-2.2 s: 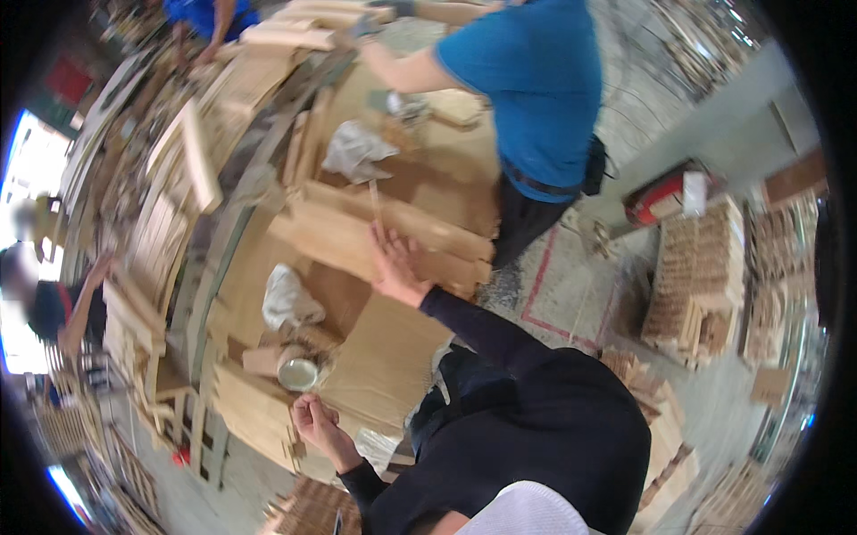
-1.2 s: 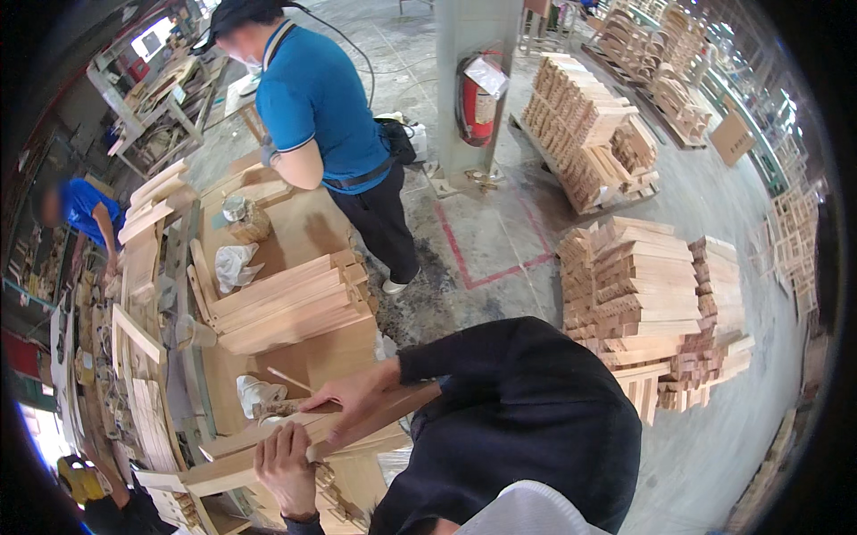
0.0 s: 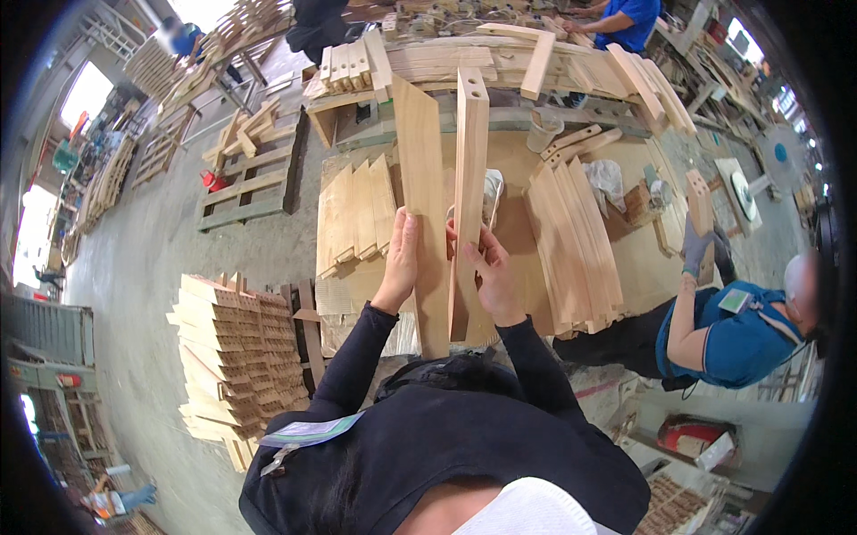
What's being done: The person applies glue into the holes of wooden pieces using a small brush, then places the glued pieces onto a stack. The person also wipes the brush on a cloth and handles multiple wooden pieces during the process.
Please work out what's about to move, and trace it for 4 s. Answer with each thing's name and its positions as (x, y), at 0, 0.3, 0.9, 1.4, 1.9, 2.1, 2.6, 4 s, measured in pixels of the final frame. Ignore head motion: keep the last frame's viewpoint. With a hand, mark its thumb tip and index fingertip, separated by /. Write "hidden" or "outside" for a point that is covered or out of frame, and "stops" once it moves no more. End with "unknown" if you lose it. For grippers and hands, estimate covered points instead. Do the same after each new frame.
wooden piece with two holes: (423, 207) (422, 211) (408, 230) (356, 261) (362, 271) (360, 271) (359, 268) (401, 276)
wooden piece with two holes: (469, 194) (453, 207) (432, 212) (379, 246) (388, 257) (385, 257) (382, 255) (428, 256)
thin glue brush stick: (526, 247) (512, 256) (484, 275) (508, 235) (502, 228) (499, 230) (504, 236) (484, 166)
left hand: (414, 217)/(437, 213) (402, 212)/(420, 198) (435, 239)/(420, 209) (393, 279)/(390, 246) (399, 293)/(383, 259) (395, 291)/(382, 258) (391, 286)/(383, 255) (428, 297)/(411, 249)
right hand: (466, 245)/(465, 217) (455, 261)/(453, 232) (458, 289)/(465, 233) (523, 229)/(507, 225) (493, 227)/(495, 227) (496, 228)/(494, 229) (510, 235)/(508, 233) (521, 165)/(515, 166)

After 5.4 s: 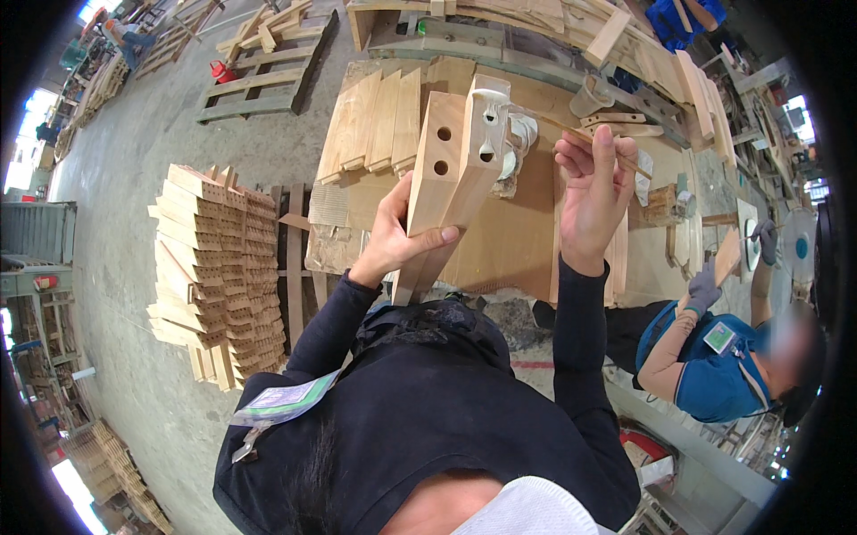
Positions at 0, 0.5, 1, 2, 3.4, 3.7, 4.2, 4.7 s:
wooden piece with two holes: (427, 198) (433, 196) (436, 191) (435, 189) (416, 193) (416, 193) (415, 190) (392, 176)
wooden piece with two holes: (466, 187) (472, 184) (476, 182) (476, 180) (450, 182) (452, 181) (449, 179) (422, 177)
thin glue brush stick: (569, 132) (602, 110) (618, 134) (604, 85) (558, 128) (556, 132) (548, 152) (571, 152)
left hand: (455, 234)/(444, 176) (461, 233)/(448, 177) (464, 224)/(450, 173) (464, 222)/(449, 173) (438, 223)/(436, 183) (440, 223)/(433, 177) (437, 220)/(433, 177) (418, 198)/(415, 162)
right hand: (607, 133)/(601, 147) (649, 126)/(640, 126) (607, 122)/(618, 119) (576, 76)/(584, 76) (583, 131)/(589, 136) (570, 139)/(580, 141) (581, 156)/(581, 160) (589, 158)/(587, 161)

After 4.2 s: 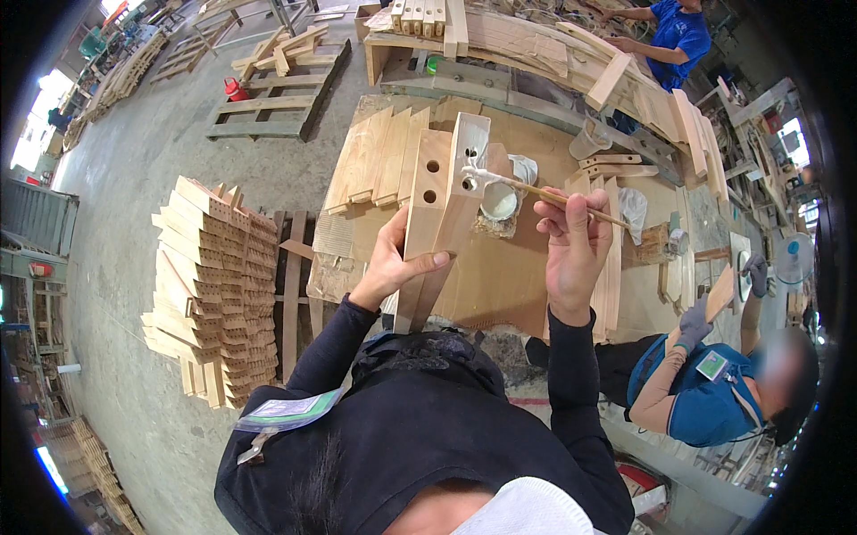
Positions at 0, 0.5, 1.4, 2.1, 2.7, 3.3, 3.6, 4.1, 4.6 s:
wooden piece with two holes: (423, 227) (402, 212) (387, 218) (416, 229) (432, 240) (434, 235) stops
wooden piece with two holes: (455, 218) (430, 215) (417, 223) (443, 233) (463, 248) (464, 244) (465, 243) stops
thin glue brush stick: (549, 197) (569, 196) (525, 227) (557, 209) (530, 169) (526, 215) (525, 222) (534, 181) (540, 207)
left hand: (443, 256)/(440, 216) (426, 234)/(424, 200) (422, 249)/(420, 213) (440, 255)/(432, 208) (458, 271)/(445, 213) stops
right hand: (579, 200)/(579, 204) (586, 201)/(583, 204) (528, 223)/(529, 229) (571, 218)/(564, 214) (557, 175)/(555, 174) (550, 212)/(553, 217) (553, 216)/(555, 227) (559, 178)/(558, 191) (578, 203)/(576, 217)

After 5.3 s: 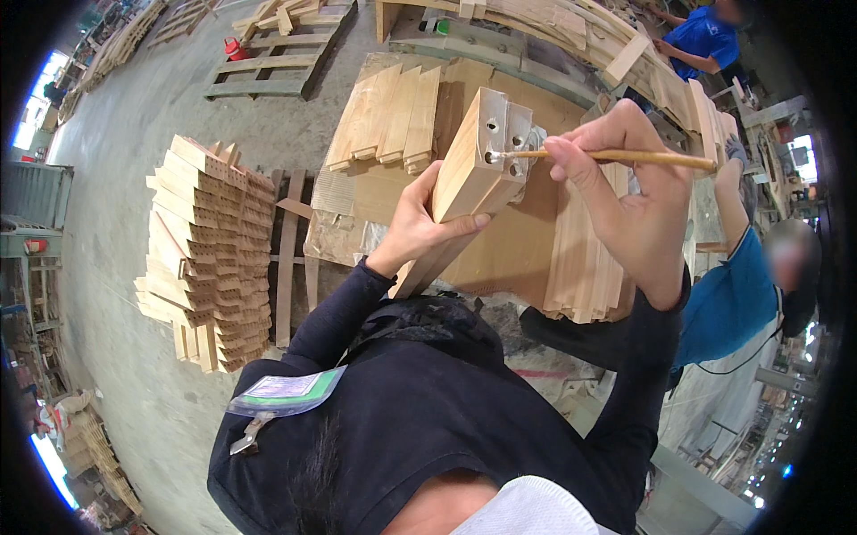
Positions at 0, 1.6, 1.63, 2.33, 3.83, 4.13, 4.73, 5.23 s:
wooden piece with two holes: (461, 187) (445, 177) (445, 177) (428, 167) (460, 194) (457, 195) (454, 199) (448, 196)
wooden piece with two holes: (494, 195) (477, 184) (477, 183) (466, 169) (496, 207) (490, 207) (488, 210) (482, 205)
thin glue brush stick: (603, 155) (499, 196) (496, 195) (466, 198) (566, 155) (566, 183) (564, 180) (563, 173)
left hand: (487, 222)/(472, 172) (477, 206)/(456, 163) (476, 206)/(455, 163) (462, 193)/(441, 149) (486, 234)/(476, 174) (483, 235)/(471, 176) (480, 239)/(471, 177) (476, 233)/(465, 175)
right hand: (561, 145)/(576, 149) (493, 210)/(521, 224) (487, 210)/(512, 224) (466, 239)/(482, 247) (590, 164)/(593, 165) (596, 185)/(596, 187) (593, 184)/(594, 185) (592, 178)/(593, 180)

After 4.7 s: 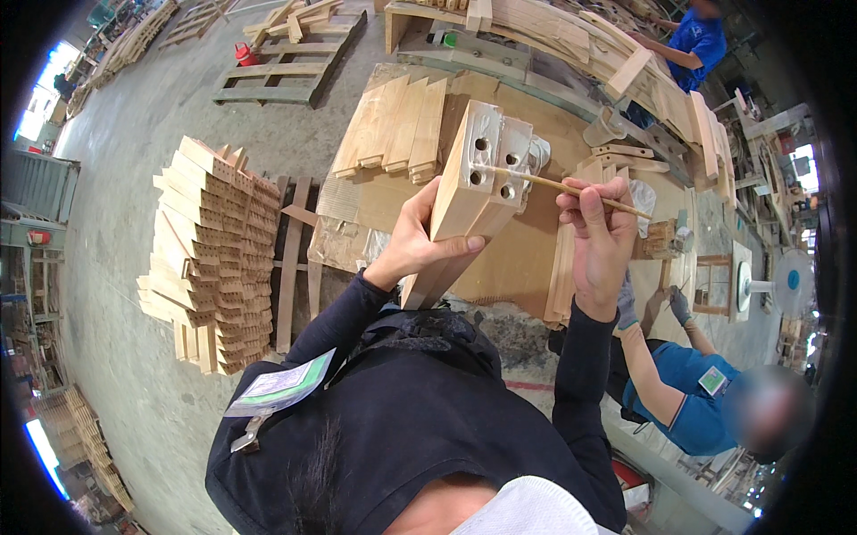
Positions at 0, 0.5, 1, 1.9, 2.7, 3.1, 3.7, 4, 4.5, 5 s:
wooden piece with two holes: (457, 205) (451, 201) (450, 197) (448, 194) (373, 155) (391, 123) (517, 18) (491, 10) stops
wooden piece with two holes: (489, 217) (483, 212) (481, 208) (480, 205) (400, 153) (418, 120) (532, 19) (506, 13) stops
thin glue brush stick: (562, 187) (561, 181) (562, 192) (552, 152) (468, 243) (492, 222) (520, 56) (523, 22) (606, 168) (483, 245)
left hand: (481, 244)/(473, 185) (477, 239)/(467, 183) (476, 233)/(467, 178) (474, 230)/(463, 172) (384, 129)/(387, 116) (385, 107)/(398, 98) (349, 218)/(351, 210) (361, 234)/(363, 227) (386, 200)/(389, 202) (371, 230)/(375, 231)
right hand: (591, 191)/(592, 192) (589, 185)/(590, 187) (594, 192)/(592, 196) (578, 167)/(589, 164) (446, 241)/(454, 219) (437, 240)/(473, 206) (519, 38)/(539, 41) (516, 14)/(524, 23) (568, 197)/(560, 176) (465, 275)/(463, 262)

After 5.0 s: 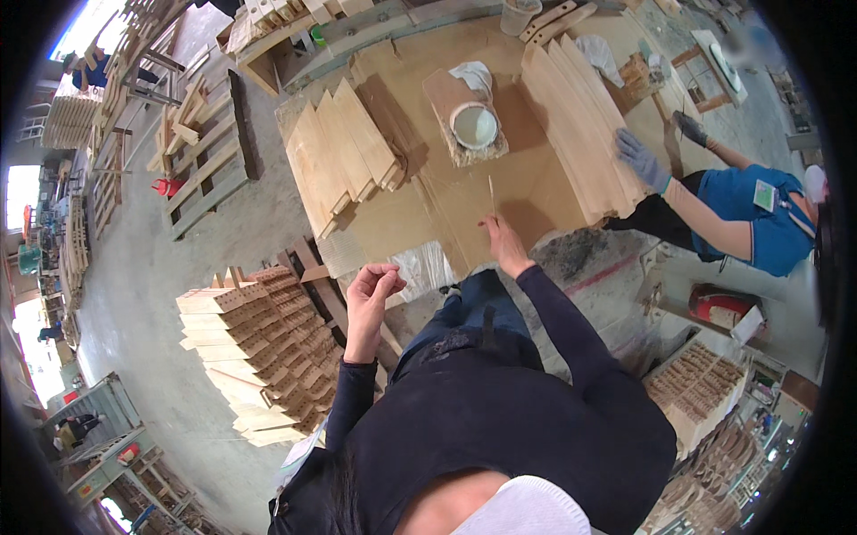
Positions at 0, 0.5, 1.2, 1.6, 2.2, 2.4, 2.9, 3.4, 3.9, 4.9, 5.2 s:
thin glue brush stick: (491, 198) (489, 176) (490, 185) stops
white cloth: (473, 78) (473, 78) (473, 78) (473, 78) (473, 78) (473, 78) (473, 78) (473, 78) (460, 96) (520, 91) (527, 76)
left hand: (390, 273)/(394, 270) (391, 285)/(394, 281) (486, 291)/(489, 252) (517, 286)/(514, 249) (507, 320)/(504, 285) (531, 309)/(527, 273) (493, 289)/(492, 258) (446, 214)/(444, 203) (510, 77)/(496, 61) outside/(501, 0) (498, 29)/(492, 38)
right hand: (495, 234)/(485, 224) (487, 215)/(482, 210) (473, 270)/(468, 266) (491, 254)/(483, 243) (482, 298)/(476, 280) (501, 295)/(497, 278) (536, 228)/(538, 223) (495, 113)/(477, 93) (465, 110)/(463, 90) (544, 87)/(517, 74) (553, 72)/(529, 57)

